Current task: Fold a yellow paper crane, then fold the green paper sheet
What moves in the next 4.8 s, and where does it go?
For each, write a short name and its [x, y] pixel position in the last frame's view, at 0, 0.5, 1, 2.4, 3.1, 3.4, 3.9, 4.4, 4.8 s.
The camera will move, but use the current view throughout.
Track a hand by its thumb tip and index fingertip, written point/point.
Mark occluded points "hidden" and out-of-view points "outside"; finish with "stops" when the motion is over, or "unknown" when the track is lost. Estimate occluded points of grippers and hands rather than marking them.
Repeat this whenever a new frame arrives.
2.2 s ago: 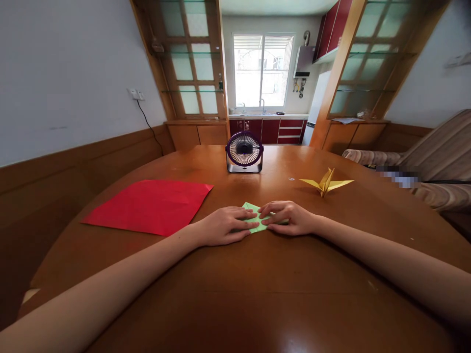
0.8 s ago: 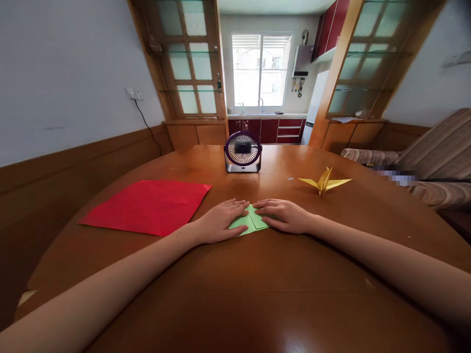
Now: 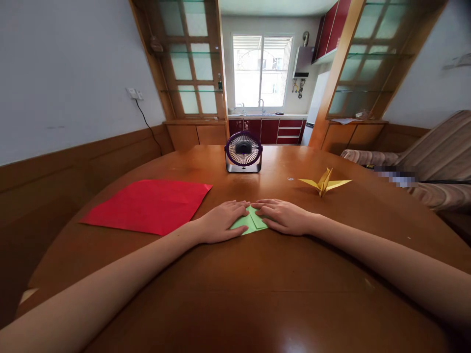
left hand: [248, 230]/[252, 215] [247, 229]/[252, 213] [246, 230]/[256, 220] [247, 229]/[253, 221] [247, 230]/[259, 217] [246, 230]/[258, 224] [246, 231]/[258, 226] [248, 229]/[251, 219] [248, 228]/[255, 212]
right hand: [264, 222]/[255, 216] [266, 223]/[256, 218] [277, 227]/[265, 222] [299, 214]/[299, 221] [294, 227]/[288, 228] [293, 229]/[297, 233] [269, 222]/[254, 210] [266, 222]/[253, 214] [276, 222]/[264, 219]

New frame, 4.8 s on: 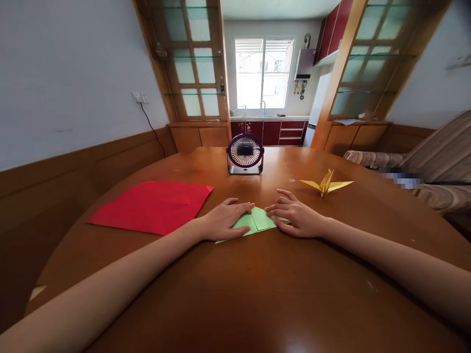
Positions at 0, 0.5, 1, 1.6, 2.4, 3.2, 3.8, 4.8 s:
left hand: [250, 229]/[256, 213] [248, 221]/[255, 211] [248, 225]/[258, 214] [246, 237]/[258, 214] [246, 215]/[252, 210] [254, 217]/[252, 202] [240, 224]/[252, 213] [222, 230]/[235, 235]
right hand: [277, 224]/[265, 220] [293, 228]/[298, 235] [287, 220]/[282, 221] [267, 240]/[254, 236] stops

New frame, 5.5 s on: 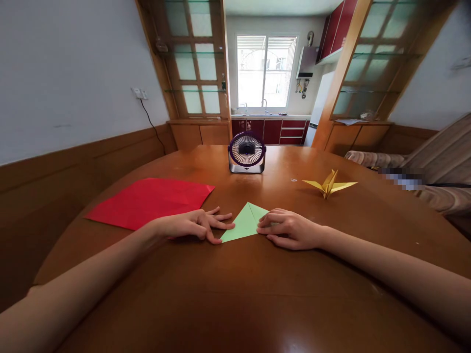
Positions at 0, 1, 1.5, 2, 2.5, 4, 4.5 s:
left hand: [211, 238]/[221, 249] [234, 224]/[245, 214] [223, 241]/[241, 211] [227, 239]/[243, 212] [246, 227]/[256, 209] [237, 214]/[237, 217] [240, 232]/[243, 218]

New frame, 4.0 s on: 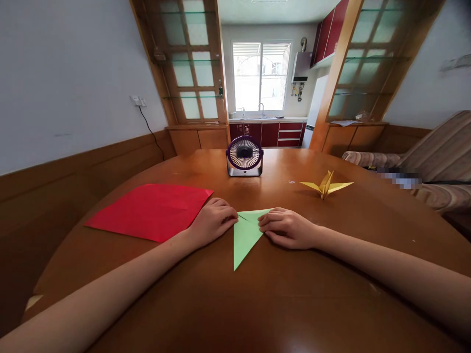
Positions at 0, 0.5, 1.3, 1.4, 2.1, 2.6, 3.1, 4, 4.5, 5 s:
green folded paper: [248, 230] [247, 231] [248, 232] [250, 232] [255, 216] [257, 213] [257, 213] [258, 206] [260, 206] [258, 214]
left hand: [237, 218]/[236, 220] [240, 236]/[242, 221] [235, 235]/[246, 224] [235, 238]/[245, 226] [240, 227]/[246, 228] [243, 219]/[242, 217] [242, 223]/[238, 219] [252, 227]/[248, 217] [251, 214]/[249, 216] [246, 208]/[248, 212]
right hand: [269, 234]/[260, 237] [267, 237]/[256, 233] [268, 236]/[258, 234] [268, 235]/[259, 234] [269, 233]/[260, 230] [262, 220]/[267, 226] [262, 220]/[272, 223] [264, 214]/[264, 211] [262, 208]/[260, 203] [263, 200]/[263, 202]

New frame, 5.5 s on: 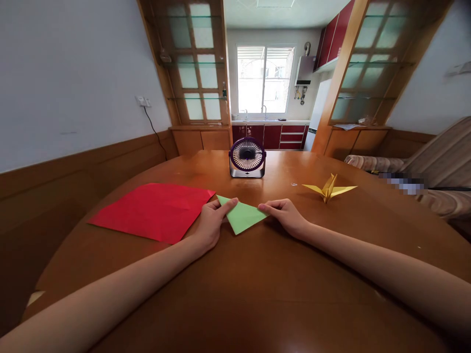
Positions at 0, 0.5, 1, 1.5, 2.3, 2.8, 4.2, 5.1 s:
green folded paper: [241, 216] [243, 220] [243, 221] [242, 222] [241, 221] [237, 220] [247, 225] [247, 224]
left hand: [240, 200]/[237, 206] [247, 208]/[243, 207] [246, 207]/[245, 207] [241, 205]/[241, 206] [235, 199]/[239, 205] [232, 199]/[232, 198] [251, 241]/[249, 213] [250, 244]/[255, 218]
right hand: [259, 207]/[260, 216] [257, 212]/[267, 226] [260, 214]/[265, 227] [258, 216]/[267, 229] [260, 220]/[273, 227] [260, 222]/[269, 231] [277, 232]/[263, 228] [278, 235]/[265, 234]

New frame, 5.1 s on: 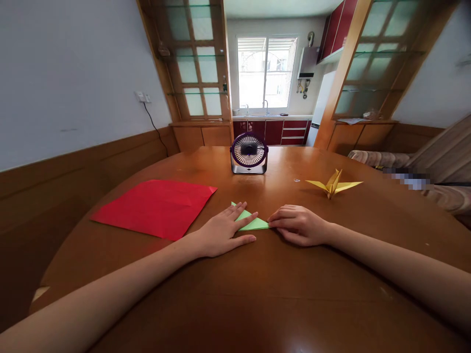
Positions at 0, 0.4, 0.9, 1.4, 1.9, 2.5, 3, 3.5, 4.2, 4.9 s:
green folded paper: [249, 221] [252, 223] [246, 226] [255, 212] [257, 216] [258, 217] [258, 218] [259, 218] [257, 212] [254, 219]
left hand: [253, 240]/[257, 214] [252, 226]/[256, 215] [248, 217]/[246, 217] [246, 214]/[250, 211] [251, 219]/[252, 219] [253, 222]/[257, 221] [254, 222]/[256, 222] [255, 222]/[260, 222] [245, 216]/[249, 212] [243, 209]/[242, 213]
right hand: [281, 231]/[268, 231] [280, 231]/[268, 232] [272, 222]/[262, 209] [271, 219]/[263, 214] [271, 220]/[267, 220] [271, 221]/[264, 218] [272, 220]/[268, 219] [272, 220]/[266, 218] [274, 214]/[268, 212] [272, 205]/[278, 212]

